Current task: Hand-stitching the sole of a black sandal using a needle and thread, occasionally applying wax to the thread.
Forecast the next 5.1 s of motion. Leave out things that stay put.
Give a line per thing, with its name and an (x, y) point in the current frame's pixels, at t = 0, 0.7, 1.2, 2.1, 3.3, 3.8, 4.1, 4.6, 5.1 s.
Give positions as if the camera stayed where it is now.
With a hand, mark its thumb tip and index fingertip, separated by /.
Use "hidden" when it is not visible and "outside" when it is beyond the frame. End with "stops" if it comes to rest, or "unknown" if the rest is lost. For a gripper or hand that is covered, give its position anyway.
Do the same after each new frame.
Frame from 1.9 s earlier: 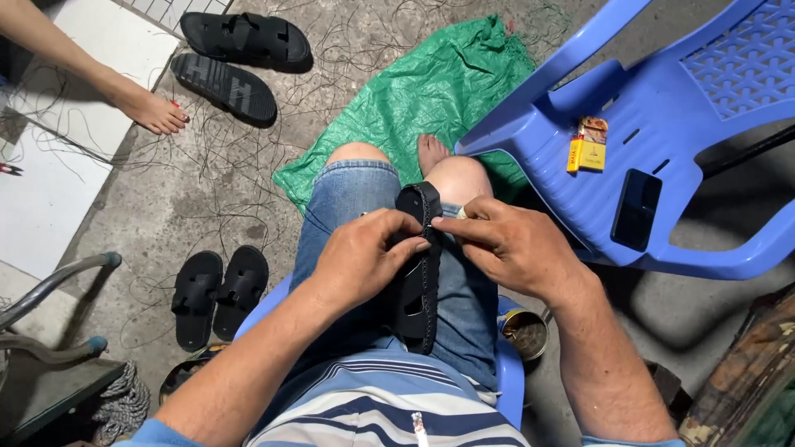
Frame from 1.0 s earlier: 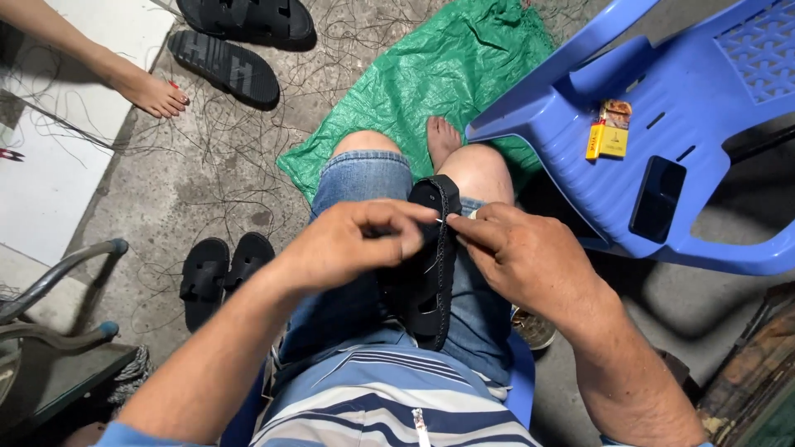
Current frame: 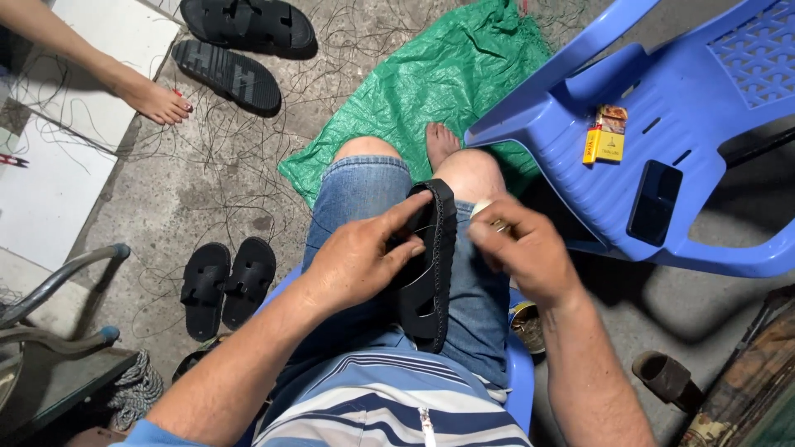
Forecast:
stitching awl with brass collar: (499, 226) (493, 237) (628, 231) (615, 203) (507, 232) (479, 227) (467, 226) (457, 225) (454, 223)
black stitching thread: (429, 228) (430, 229) (426, 223) (427, 229) (463, 228) (374, 208) (384, 219) (404, 241) (428, 268)
left hand: (416, 248)/(423, 192) (401, 254)/(407, 202) (391, 212)/(397, 204) (402, 254)/(403, 242) (422, 229)/(428, 205) (198, 137)/(162, 120) (437, 244)/(439, 222) (440, 234)/(441, 226) (402, 259)/(407, 253)
right hand: (469, 228)/(464, 230) (460, 240)/(462, 243) (697, 156)/(681, 159) (591, 197)/(595, 189) (476, 233)/(478, 231) (492, 251)/(465, 224) (479, 235)/(454, 223) (465, 239)/(452, 229) (467, 241)/(452, 228)

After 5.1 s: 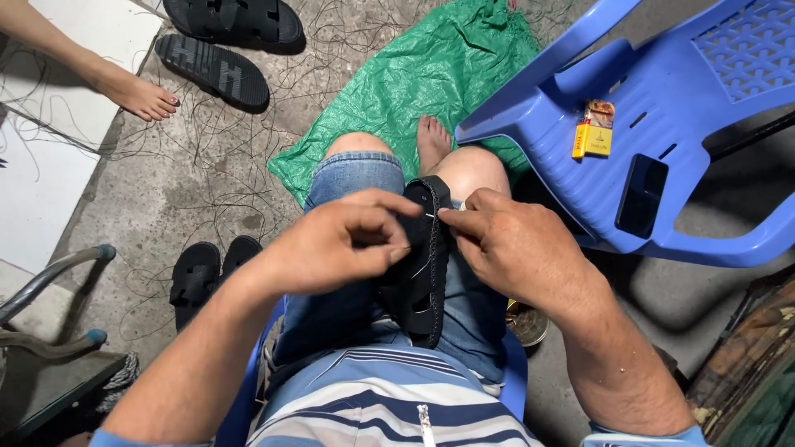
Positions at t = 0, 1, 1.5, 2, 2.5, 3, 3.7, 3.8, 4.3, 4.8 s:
stitching awl with brass collar: (447, 219) (503, 224) (447, 241) (478, 227) (507, 214) (500, 223) (462, 218) (458, 216) (450, 210) (446, 213)
black stitching thread: (422, 263) (437, 219) (411, 232) (431, 217) (444, 217) (455, 219) (439, 239) (437, 242) (425, 256) (421, 226)
left hand: (397, 255)/(401, 249) (415, 241)/(423, 182) (411, 236)/(415, 186) (381, 221)/(390, 214) (355, 257)/(371, 273) (418, 229)/(425, 202) (394, 226)/(410, 201) (425, 234)/(432, 208) (438, 221)/(440, 213) (400, 237)/(402, 230)
right hand: (461, 236)/(446, 223) (467, 227)/(465, 220) (425, 241)/(415, 224) (781, 185)/(776, 170) (469, 213)/(468, 207) (469, 227)/(458, 214) (481, 234)/(449, 215) (476, 223)/(448, 212) (466, 226)/(458, 222) (463, 227)/(441, 214)

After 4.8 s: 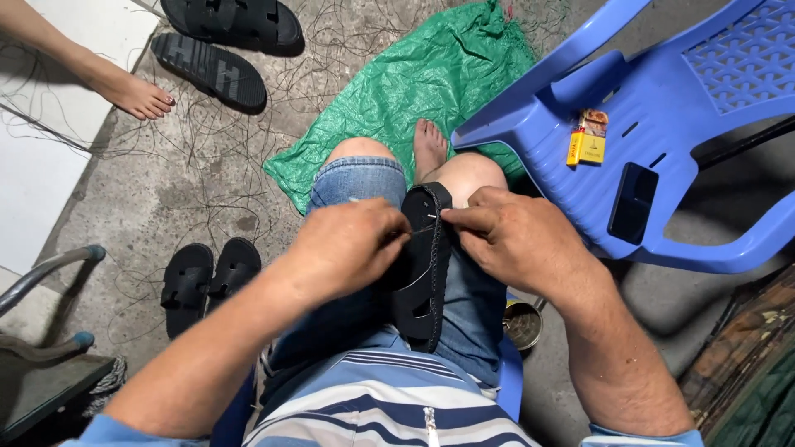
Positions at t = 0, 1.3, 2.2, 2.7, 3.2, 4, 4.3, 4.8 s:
stitching awl with brass collar: (447, 219) (498, 217) (507, 213) (555, 211) (592, 210) (489, 220) (500, 221) (477, 219)
black stitching thread: (422, 231) (453, 216) (461, 210) (433, 213) (422, 221) (450, 215) (456, 216) (372, 202)
left hand: (402, 242)/(403, 235) (421, 242)/(434, 199) (433, 244)/(439, 197) (406, 203)/(410, 183) (397, 237)/(401, 234) (413, 226)/(418, 209) (421, 236)/(426, 198) (184, 148)/(169, 138)
right hand: (464, 232)/(442, 219) (475, 214)/(466, 214) (481, 214)/(474, 214) (523, 194)/(511, 184) (575, 201)/(580, 176) (460, 223)/(451, 211) (468, 223)/(460, 209) (498, 240)/(467, 216)

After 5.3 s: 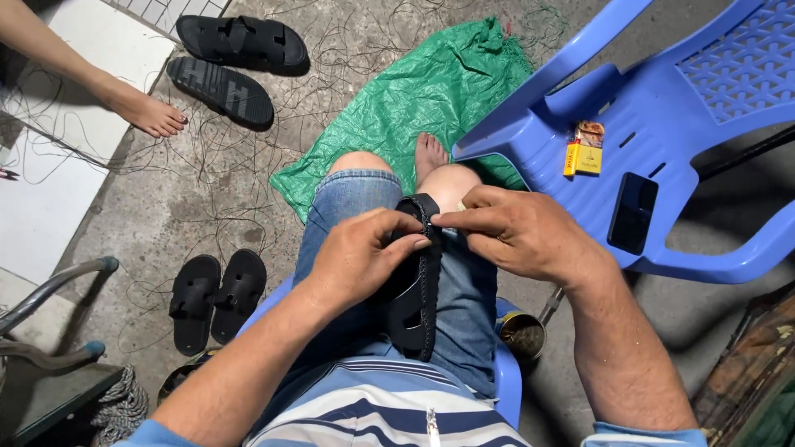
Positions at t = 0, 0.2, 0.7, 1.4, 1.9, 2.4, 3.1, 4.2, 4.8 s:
stitching awl with brass collar: (447, 225) (446, 223) (439, 220) (449, 229) (488, 229) (442, 235) (516, 220) (476, 234) (489, 279)
black stitching thread: hidden hidden hidden (421, 234) (444, 225) (408, 235) (410, 230) hidden (448, 273)
left hand: (422, 238)/(421, 225) (426, 236)/(429, 228) (423, 234)/(428, 226) (415, 232)/(423, 200) (413, 226)/(430, 204) (401, 237)/(405, 195) (384, 251)/(390, 245) (427, 261)/(415, 216) (427, 281)/(421, 245)
right hand: (472, 233)/(440, 221) (470, 231)/(440, 221) (451, 230)/(437, 217) (454, 236)/(439, 223) (457, 238)/(451, 216) (427, 241)/(416, 228) (489, 218)/(494, 187) (443, 231)/(443, 219) (456, 274)/(456, 269)

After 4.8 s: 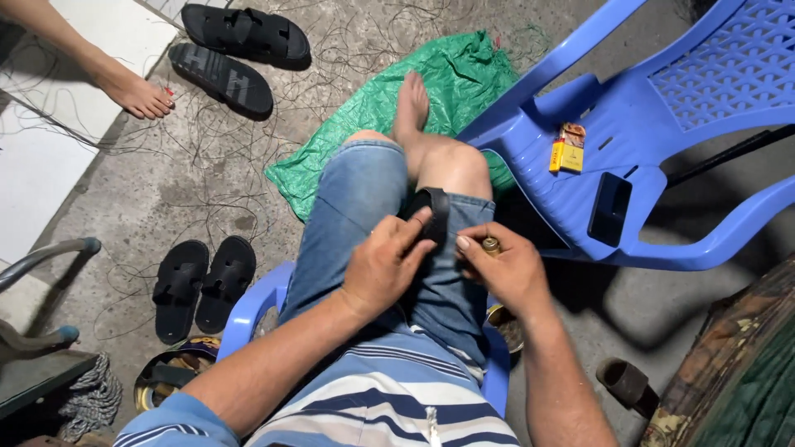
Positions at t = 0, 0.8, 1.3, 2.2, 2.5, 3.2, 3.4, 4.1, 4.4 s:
black sandal: (425, 230) (414, 227) (428, 210) (436, 216) (445, 212) (434, 221) (433, 216) (424, 217) (422, 217)
stitching awl with brass collar: (491, 245) (483, 218) (457, 214) (467, 213) (470, 216) (497, 218) (501, 219) (548, 236) (749, 280)
black stitching thread: (452, 238) (368, 200) (392, 209) (437, 228) (444, 223) (462, 209) (461, 212) (438, 208) (433, 218)
left hand: (432, 246)/(429, 211) (248, 175)/(254, 152) (428, 218)/(430, 210) (417, 229)/(416, 224) (452, 216)/(460, 204) (435, 215)/(456, 189) (431, 231)/(440, 180) (414, 194)/(420, 185) (403, 207)/(411, 206)
right hand: (460, 240)/(459, 236) (493, 237)/(475, 209) (470, 229)/(452, 212) (476, 229)/(463, 212) (471, 227)/(461, 210) (468, 216)/(466, 209) (476, 214)/(473, 213) (573, 195)/(564, 201) (781, 265)/(770, 267)

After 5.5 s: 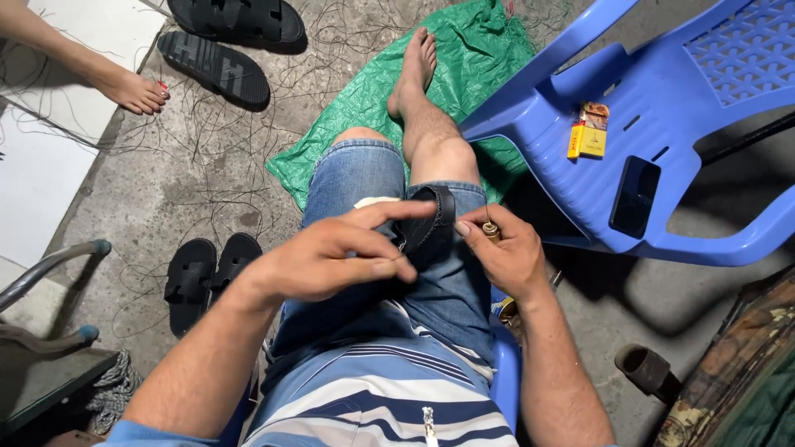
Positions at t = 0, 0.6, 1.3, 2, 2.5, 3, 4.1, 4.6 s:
black sandal: (424, 227) (426, 229) (422, 227) (439, 207) (445, 217) (445, 228) (432, 221) (419, 231)
stitching awl with brass collar: (489, 228) (504, 236) (458, 224) (472, 221) (469, 217) (467, 219) (499, 221) (561, 238)
black stitching thread: (445, 223) (460, 231) (406, 223) (349, 214) (395, 223) (442, 233) (449, 213) (436, 217)
left hand: (390, 266)/(411, 273) (432, 227)/(444, 203) (422, 234)/(427, 214) (459, 226)/(464, 219) (446, 229)/(450, 224) (440, 211)/(445, 192) (420, 243)/(430, 187) (410, 198)/(419, 192)
right hand: (460, 223)/(460, 220) (472, 236)/(475, 240) (475, 235)/(456, 218) (489, 235)/(473, 218) (481, 229)/(469, 213) (472, 230)/(462, 212) (484, 220)/(474, 221) (575, 198)/(569, 181)

